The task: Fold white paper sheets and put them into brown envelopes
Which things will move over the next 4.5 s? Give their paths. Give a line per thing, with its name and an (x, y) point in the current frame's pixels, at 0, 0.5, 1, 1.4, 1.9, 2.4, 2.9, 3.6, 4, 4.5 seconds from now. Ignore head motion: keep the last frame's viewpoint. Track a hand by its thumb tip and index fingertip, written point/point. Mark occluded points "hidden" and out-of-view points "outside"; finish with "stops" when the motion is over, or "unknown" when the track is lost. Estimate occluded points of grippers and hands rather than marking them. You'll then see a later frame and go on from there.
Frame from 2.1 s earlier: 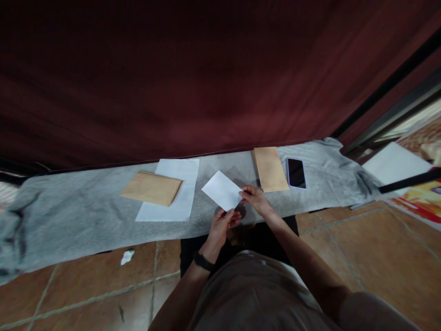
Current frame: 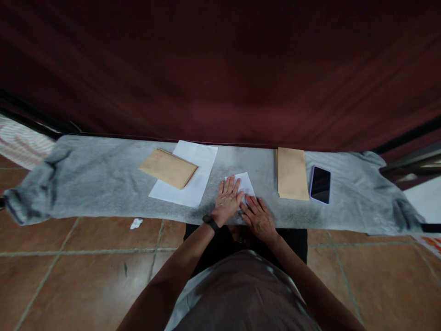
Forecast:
left hand: (241, 194)/(239, 181) (241, 194)/(240, 180) (241, 205)/(243, 192) (242, 221)/(244, 204) (241, 227)/(241, 213) (241, 227)/(244, 210) (241, 227)/(245, 210) (230, 210)/(228, 195) (233, 212)/(231, 197) (232, 207)/(233, 195)
right hand: (243, 216)/(239, 204) (243, 220)/(238, 208) (247, 216)/(243, 204) (246, 217)/(242, 202) (236, 205)/(230, 197) (231, 191)/(226, 182) (237, 194)/(233, 184) (240, 194)/(237, 182) (242, 193)/(242, 180) (249, 196)/(251, 184)

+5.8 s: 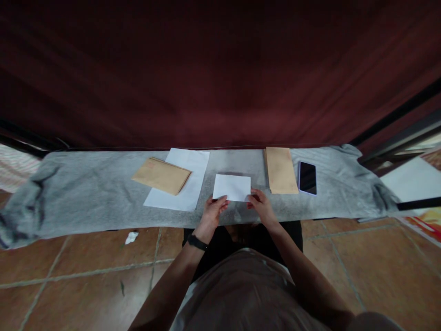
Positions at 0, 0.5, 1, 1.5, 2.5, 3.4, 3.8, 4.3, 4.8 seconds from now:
left hand: (227, 196)/(223, 197) (219, 198)/(215, 190) (219, 198)/(219, 192) (245, 210)/(241, 193) (237, 214)/(235, 199) (245, 199)/(240, 184) (230, 200)/(223, 186) (227, 200)/(220, 186) (227, 200)/(220, 186)
right hand: (248, 195)/(247, 192) (252, 198)/(250, 191) (239, 207)/(237, 196) (243, 210)/(240, 196) (232, 201)/(232, 190) (244, 200)/(242, 186) (241, 198)/(242, 185) (235, 202)/(235, 189) (242, 205)/(242, 192)

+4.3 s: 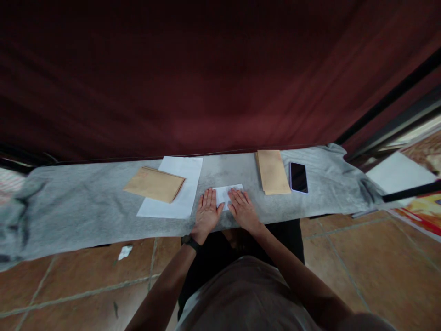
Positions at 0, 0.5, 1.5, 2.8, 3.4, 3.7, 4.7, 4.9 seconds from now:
left hand: (222, 205)/(214, 192) (222, 205)/(214, 192) (241, 206)/(242, 194) (224, 211)/(230, 203) (216, 192)/(216, 189) (215, 196)/(214, 189) (228, 204)/(230, 197) (243, 216)/(240, 202)
right hand: (230, 206)/(229, 194) (238, 208)/(237, 196) (242, 209)/(240, 197) (240, 208)/(239, 196) (247, 189)/(245, 193) (247, 193)/(245, 193) (247, 195)/(249, 192) (247, 195)/(249, 193)

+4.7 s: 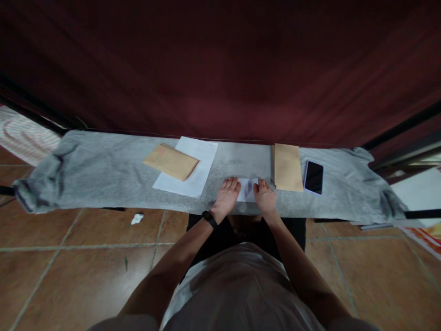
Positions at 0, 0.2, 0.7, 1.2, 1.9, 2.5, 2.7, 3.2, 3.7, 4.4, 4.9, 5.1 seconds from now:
left hand: (237, 191)/(240, 185) (251, 204)/(250, 191) (248, 207)/(250, 192) (240, 206)/(240, 190) (252, 201)/(250, 187) (248, 195)/(245, 181) (246, 196)/(242, 181) (238, 196)/(232, 181) (235, 195)/(229, 181) (256, 204)/(255, 190) (259, 197)/(259, 185) (259, 197)/(259, 184)
right hand: (257, 185)/(259, 184) (257, 186)/(259, 184) (249, 195)/(249, 185) (244, 205)/(246, 192) (252, 205)/(251, 192) (246, 196)/(244, 183) (246, 195)/(245, 184) (252, 195)/(255, 184) (256, 198)/(257, 186) (252, 209)/(251, 195) (253, 214)/(252, 201) (253, 214)/(252, 202)

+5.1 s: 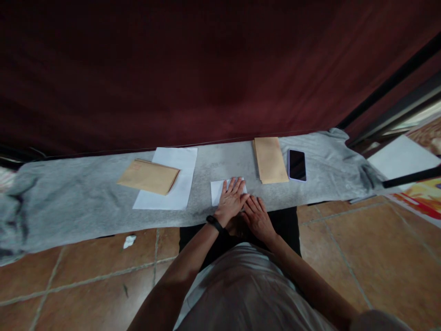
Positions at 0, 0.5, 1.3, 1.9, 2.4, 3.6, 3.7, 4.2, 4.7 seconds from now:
left hand: (247, 196)/(245, 183) (246, 205)/(246, 190) (235, 212)/(231, 194) (227, 211)/(221, 195) (223, 210)/(218, 194) (210, 197)/(208, 195) (214, 200)/(213, 197) (170, 189)/(169, 184) (160, 190)/(163, 189)
right hand: (243, 215)/(241, 202) (246, 215)/(240, 204) (247, 215)/(240, 203) (235, 199)/(232, 190) (234, 184)/(227, 183) (239, 193)/(240, 190) (239, 194)/(240, 191) (241, 193)/(244, 193) (247, 191)/(248, 182)

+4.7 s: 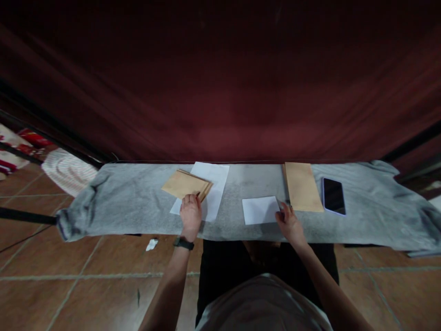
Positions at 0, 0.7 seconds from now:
brown envelope: (185, 187) (230, 218)
left hand: (197, 199)/(198, 198) (257, 246)/(253, 221)
right hand: (278, 214)/(278, 205) (254, 226)/(249, 222)

